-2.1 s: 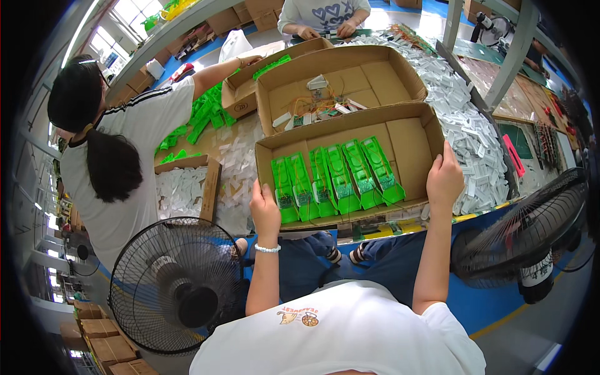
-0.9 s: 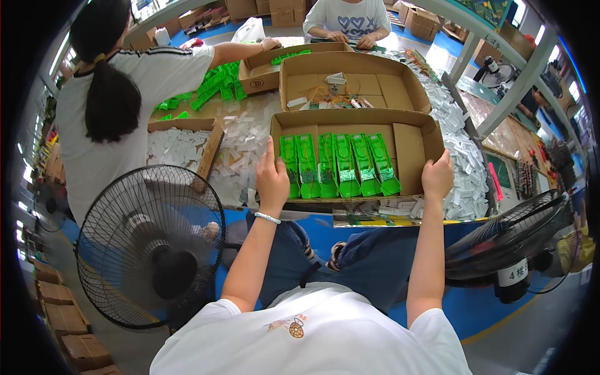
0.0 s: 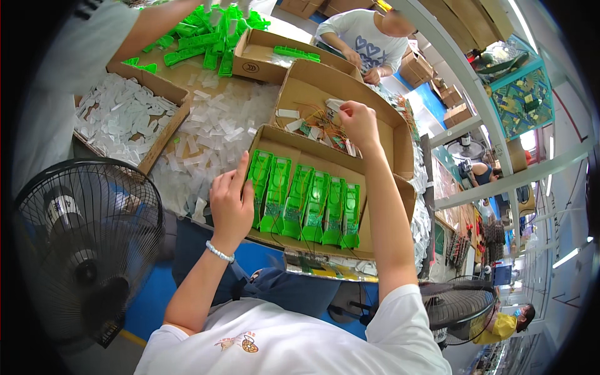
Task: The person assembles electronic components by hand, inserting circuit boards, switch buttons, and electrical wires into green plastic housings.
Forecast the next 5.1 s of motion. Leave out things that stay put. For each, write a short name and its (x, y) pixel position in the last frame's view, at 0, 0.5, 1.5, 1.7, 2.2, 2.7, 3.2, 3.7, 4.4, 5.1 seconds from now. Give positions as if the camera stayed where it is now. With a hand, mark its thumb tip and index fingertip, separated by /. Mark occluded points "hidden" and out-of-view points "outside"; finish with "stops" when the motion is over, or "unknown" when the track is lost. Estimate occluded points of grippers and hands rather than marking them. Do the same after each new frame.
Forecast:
small green circuit board with wires: hidden (337, 111) (389, 83) (409, 81) (352, 197) (305, 231) (331, 229) (340, 251) (337, 237) (346, 244)
cardboard tray of white plastic parts: (127, 117) (127, 117) (127, 117) (127, 117) (127, 117) (127, 117) (127, 117) (166, 118) (143, 112) (148, 118)
left hand: (246, 183)/(245, 153) (244, 186)/(246, 154) (245, 186)/(242, 156) (244, 172)/(246, 147) (322, 214)/(331, 183) (291, 236)/(297, 223) (206, 123)/(201, 102) (236, 112)/(234, 112) (213, 107)/(212, 105) (180, 94)/(180, 91)
right hand: (342, 109)/(343, 106) (333, 114)/(339, 106) (400, 76)/(398, 74) (420, 79)/(412, 74) (361, 198)/(349, 192) (318, 233)/(314, 228) (345, 234)/(345, 227) (350, 254)/(353, 249) (346, 239)/(348, 234) (356, 247)/(357, 242)

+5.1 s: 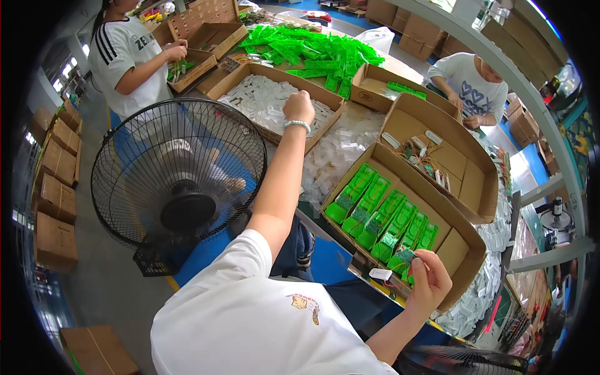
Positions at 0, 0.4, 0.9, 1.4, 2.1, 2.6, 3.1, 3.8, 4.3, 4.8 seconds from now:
small green circuit board with wires: (407, 255) (398, 260) (408, 282) (413, 283) (400, 271) (382, 244) (396, 249) (396, 261) stops
green plastic housing: hidden hidden hidden (332, 55) (402, 182) (406, 223) (419, 227) (420, 233) (424, 238) (423, 243)
left hand: (303, 103)/(303, 101) (313, 102)/(311, 99) (326, 88)/(332, 76) (345, 65)/(340, 58) (405, 114)/(433, 113) (429, 180)/(443, 165) (392, 238)/(422, 196) (392, 250)/(425, 204) (392, 252)/(425, 212) (393, 251)/(430, 218)
right hand: (414, 261)/(417, 256) (407, 266)/(409, 260) (419, 289)/(421, 285) (420, 292)/(423, 287) (413, 282)/(418, 277) (393, 253)/(396, 247) (407, 256)/(408, 251) (410, 269)/(417, 260) (413, 271)/(415, 266) (410, 270)/(413, 266)

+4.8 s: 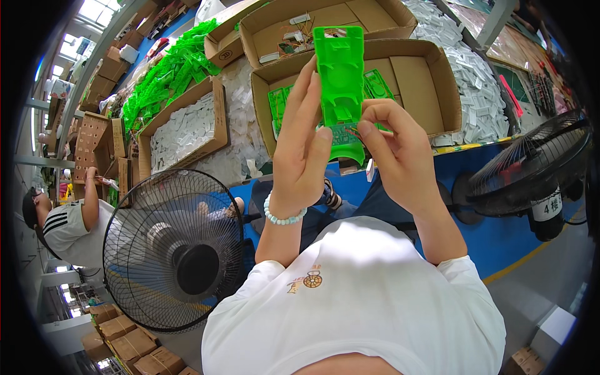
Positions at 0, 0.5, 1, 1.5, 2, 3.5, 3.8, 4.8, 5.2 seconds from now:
small green circuit board with wires: (344, 134) (341, 126) (333, 126) (337, 120) (346, 126) (326, 151) (325, 169) (322, 179) (318, 170)
green plastic housing: (341, 94) (337, 90) (329, 90) (334, 87) (350, 87) (320, 115) (325, 128) (320, 138) (314, 132)
left hand: (325, 128)/(314, 71) (324, 121)/(315, 70) (316, 122)/(309, 75) (323, 116)/(308, 69) (336, 123)/(331, 79) (309, 115)/(304, 80) (317, 136)/(310, 98) (304, 147)/(290, 107) (303, 149)/(279, 110)
right hand: (362, 126)/(363, 120) (359, 119)/(359, 108) (351, 122)/(352, 110) (353, 113)/(356, 98) (353, 122)/(352, 85) (375, 78)/(376, 64) (362, 91)/(362, 71) (335, 126)/(316, 106) (313, 135)/(300, 107)

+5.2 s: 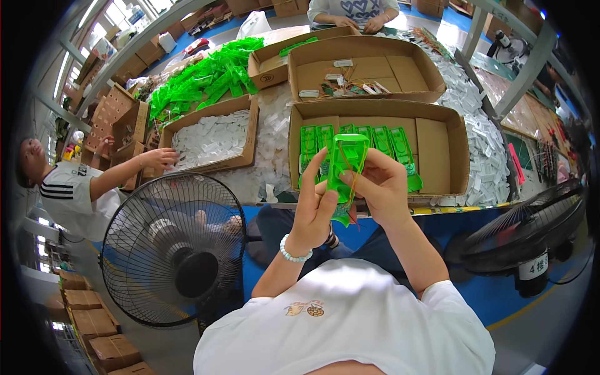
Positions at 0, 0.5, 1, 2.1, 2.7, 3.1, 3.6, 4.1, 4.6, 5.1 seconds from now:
small green circuit board with wires: (341, 210) (293, 239) (280, 260) (268, 213) (276, 230) (276, 230) hidden hidden hidden (286, 199)
green plastic housing: (345, 176) (291, 215) (274, 239) (241, 199) (255, 205) (262, 208) (264, 181) (268, 176) (263, 169) (271, 173)
white oval switch panel: hidden hidden hidden (291, 191) (292, 234) (285, 236) (275, 208) (277, 194) (281, 190) (272, 200)
left hand: (333, 189)/(318, 149) (281, 220)/(294, 206) (272, 247)/(277, 238) (222, 208)/(225, 172) (240, 212)/(229, 174) (252, 211)/(247, 173) (253, 186)/(244, 158) (250, 180)/(247, 152) (259, 176)/(249, 153) (239, 181)/(275, 157)
right hand: (344, 179)/(338, 152) (270, 138)/(262, 125) (240, 143)/(236, 132) (293, 197)/(280, 172) (302, 222)/(290, 222) (291, 222)/(278, 222) (276, 203)/(270, 187) (275, 188)/(279, 184) (273, 186)/(279, 182) (280, 220)/(282, 148)

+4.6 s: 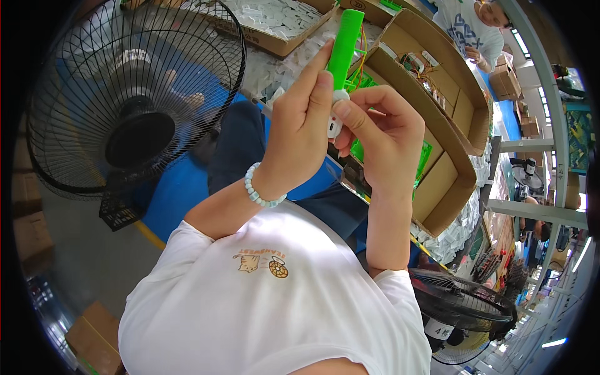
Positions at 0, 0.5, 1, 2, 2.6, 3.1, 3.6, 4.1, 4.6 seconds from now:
small green circuit board with wires: hidden (337, 128) (335, 138) (357, 137) (368, 139) hidden hidden hidden hidden
green plastic housing: (339, 77) (345, 88) (348, 95) (368, 107) (379, 113) (384, 123) (380, 122) (380, 116) (382, 122)
white oval switch panel: (337, 113) (320, 116) (321, 127) (343, 128) (359, 126) (374, 140) (370, 141) (370, 140) (375, 139)
left hand: (328, 79)/(330, 47) (306, 65)/(360, 77) (314, 79)/(351, 89) (353, 85)/(371, 112) (367, 82)/(387, 109) (393, 107)/(399, 97) (385, 108)/(389, 97) (381, 110)/(387, 96) (389, 110)/(394, 83)
right hand: (339, 103)/(343, 104) (313, 146)/(371, 76) (305, 155)/(344, 94) (344, 156)/(370, 136) (357, 157)/(386, 132) (376, 160)/(393, 119) (368, 155)/(370, 151) (368, 155)/(370, 154) (376, 153)/(369, 153)

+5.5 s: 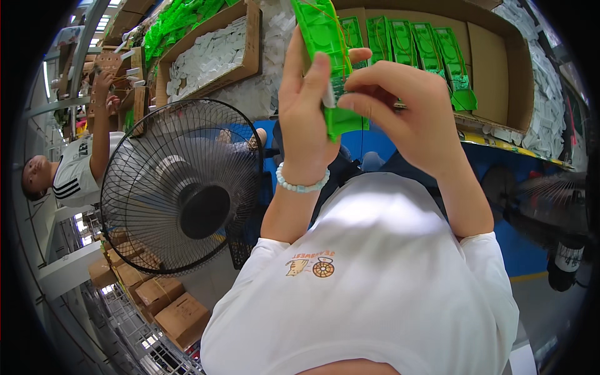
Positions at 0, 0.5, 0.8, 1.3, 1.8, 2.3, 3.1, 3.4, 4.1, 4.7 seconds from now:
small green circuit board with wires: (338, 90) (331, 97) (334, 102) (345, 97) (370, 109) (370, 131) (332, 88) (340, 97) (353, 117) (371, 138)
green plastic housing: (330, 58) (329, 65) (336, 69) (333, 65) (283, 100) (282, 130) (326, 57) (339, 65) (360, 84) (376, 100)
white oval switch panel: (329, 92) (312, 95) (317, 100) (327, 101) (345, 138) (346, 162) (307, 81) (319, 90) (332, 106) (350, 126)
left hand: (317, 52)/(316, 21) (303, 59)/(330, 31) (298, 64)/(334, 38) (306, 59)/(325, 25) (369, 157)/(268, 30) (369, 179)/(277, 65) (284, 71)/(313, 30) (296, 87)/(298, 30) (308, 111)/(320, 42) (329, 143)/(331, 55)
right hand: (348, 108)/(357, 99) (352, 115)/(351, 89) (350, 125)/(353, 97) (356, 119)/(362, 88) (372, 141)/(388, 74) (381, 162)/(386, 101) (366, 127)/(361, 95) (366, 119)/(369, 89) (370, 152)/(382, 121) (381, 176)/(396, 139)

